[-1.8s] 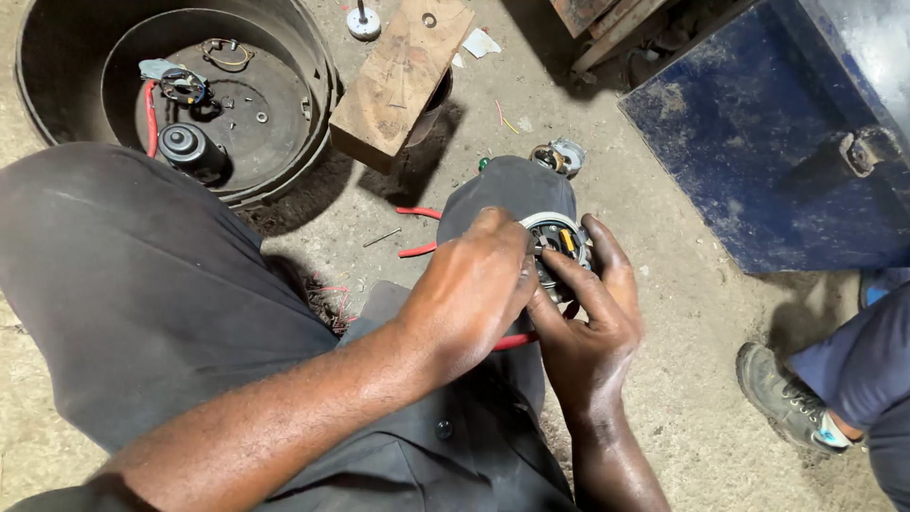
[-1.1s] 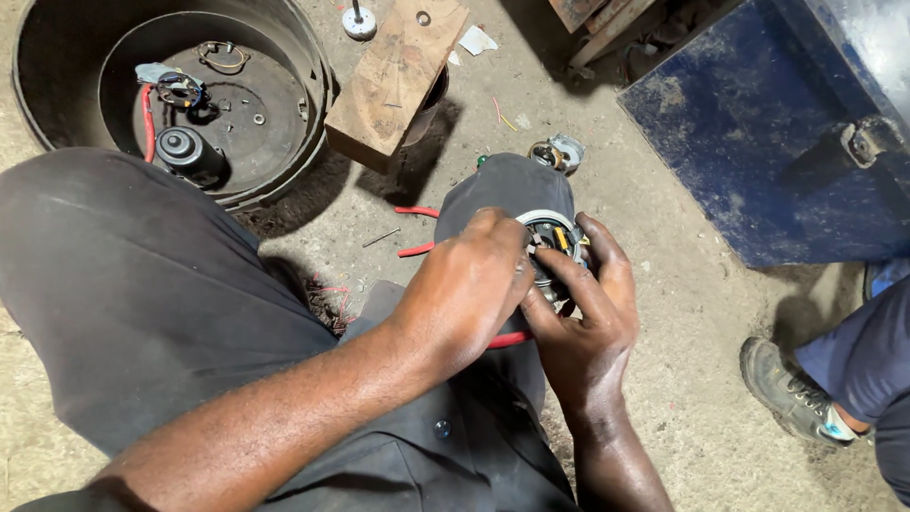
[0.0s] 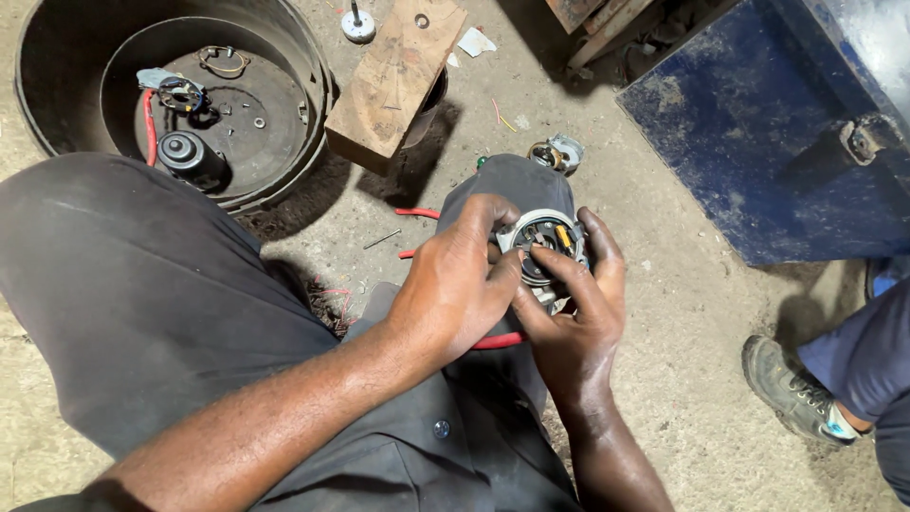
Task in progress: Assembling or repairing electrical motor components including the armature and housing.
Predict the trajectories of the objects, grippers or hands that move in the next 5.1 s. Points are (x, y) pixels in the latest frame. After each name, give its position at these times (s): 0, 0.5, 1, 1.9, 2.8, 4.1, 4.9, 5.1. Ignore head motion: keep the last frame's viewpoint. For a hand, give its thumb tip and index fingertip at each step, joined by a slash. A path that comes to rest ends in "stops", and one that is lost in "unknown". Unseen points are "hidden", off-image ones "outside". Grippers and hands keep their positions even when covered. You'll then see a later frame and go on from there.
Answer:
motor gearbox housing with brush plate and red cable: (546, 253) (566, 255) (580, 251) (602, 271) (625, 296) (585, 275) stops
left hand: (514, 257)/(504, 215) (536, 253)/(525, 215) (380, 114)/(384, 108) (434, 200)/(434, 184) (436, 232)/(441, 233) (549, 283)/(555, 269) (531, 295)/(559, 266) (533, 294)/(558, 265)
right hand: (512, 277)/(537, 247) (535, 273)/(557, 248) (548, 267)/(573, 242) (578, 285)/(608, 262) (598, 321)/(631, 299) (552, 300)/(587, 267) (548, 301)/(583, 271) (548, 302)/(582, 272)

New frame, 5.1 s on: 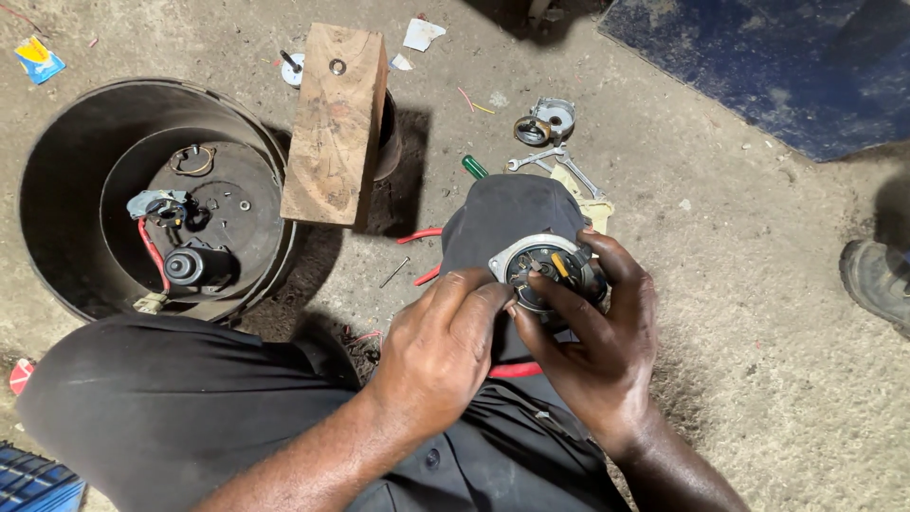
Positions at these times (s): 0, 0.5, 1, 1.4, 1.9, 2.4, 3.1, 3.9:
motor gearbox housing with brush plate and red cable: (547, 279) (545, 279) (548, 270) (548, 264) (545, 266) (540, 264) (541, 259) (537, 255)
left hand: (492, 316)/(501, 284) (483, 316)/(493, 282) (493, 303)/(489, 286) (485, 295)/(492, 278) (497, 300)/(492, 290) (499, 279)/(471, 234) (503, 269)/(499, 258) (502, 256)/(488, 225)
right hand: (521, 310)/(538, 276) (519, 311)/(536, 277) (523, 306)/(537, 275) (523, 297)/(538, 269) (518, 297)/(531, 268) (512, 293)/(526, 265) (514, 285)/(530, 257) (522, 281)/(556, 247)

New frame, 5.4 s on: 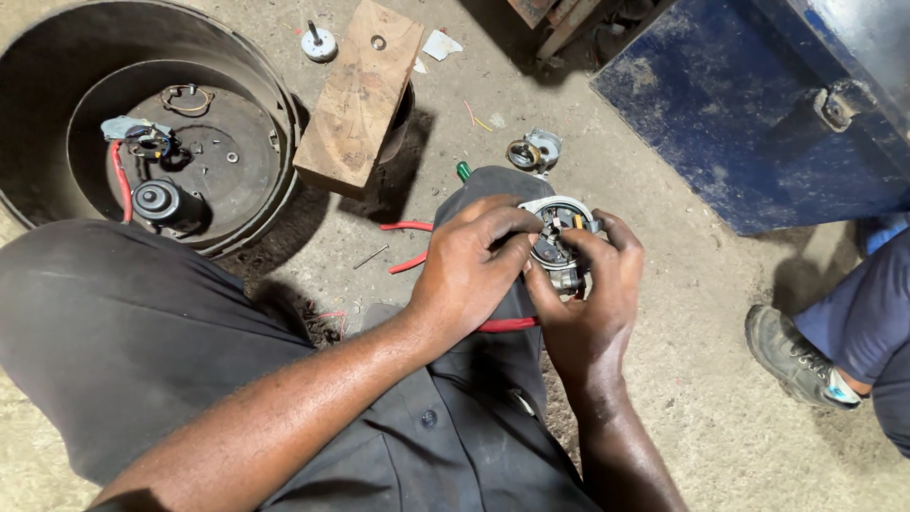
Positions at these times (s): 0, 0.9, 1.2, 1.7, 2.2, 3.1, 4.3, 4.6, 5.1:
left hand: (526, 240)/(534, 226) (521, 236)/(519, 221) (517, 233)/(516, 217) (511, 228)/(506, 214) (508, 228)/(505, 216) (531, 242)/(525, 213) (533, 245)/(533, 216) stops
right hand: (534, 264)/(573, 232) (554, 252)/(565, 225) (556, 244)/(563, 221) (545, 245)/(555, 228) (551, 247)/(559, 234) (556, 260)/(561, 239) stops

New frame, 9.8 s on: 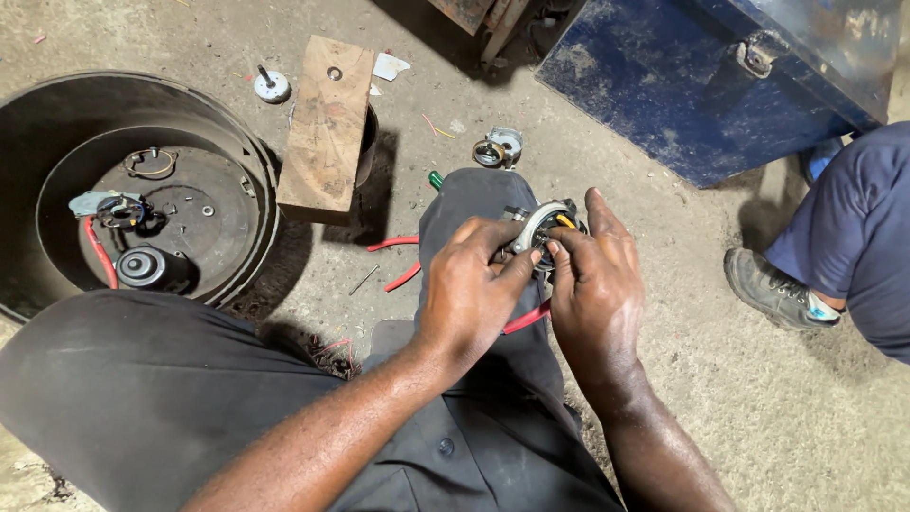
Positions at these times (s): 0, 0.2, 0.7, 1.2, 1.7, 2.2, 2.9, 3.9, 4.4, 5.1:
left hand: (531, 252)/(519, 229) (532, 252)/(520, 230) (534, 253)/(525, 228) (533, 251)/(521, 230) (534, 251)/(526, 230) (534, 250)/(524, 227) (534, 249)/(521, 228) (491, 216)/(498, 202) (521, 239)/(508, 207) (507, 243)/(495, 212)
right hand: (552, 246)/(557, 234) (553, 245)/(556, 237) (556, 245)/(559, 235) (555, 243)/(554, 235) (555, 238)/(559, 232) (550, 239)/(553, 231) (568, 241)/(571, 231) (545, 273)/(574, 212) (536, 276)/(571, 224) (534, 251)/(546, 232)

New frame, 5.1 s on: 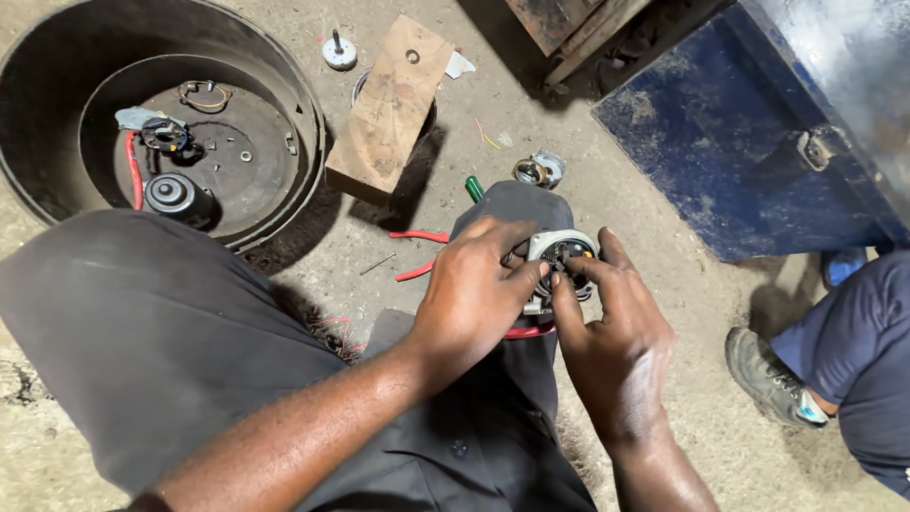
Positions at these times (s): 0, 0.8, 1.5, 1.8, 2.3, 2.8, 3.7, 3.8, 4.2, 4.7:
left hand: (540, 264)/(535, 230) (532, 245)/(527, 214) (532, 253)/(526, 217) (532, 255)/(529, 220) (511, 238)/(513, 202) (549, 238)/(557, 226) (560, 238)/(558, 228) (559, 232)/(554, 224) (552, 235)/(555, 224) (553, 227)/(550, 221)
right hand: (563, 278)/(580, 263) (555, 265)/(568, 253) (558, 266)/(573, 257) (559, 265)/(570, 257) (563, 272)/(575, 261) (562, 277)/(573, 264) (557, 275)/(566, 262) stops

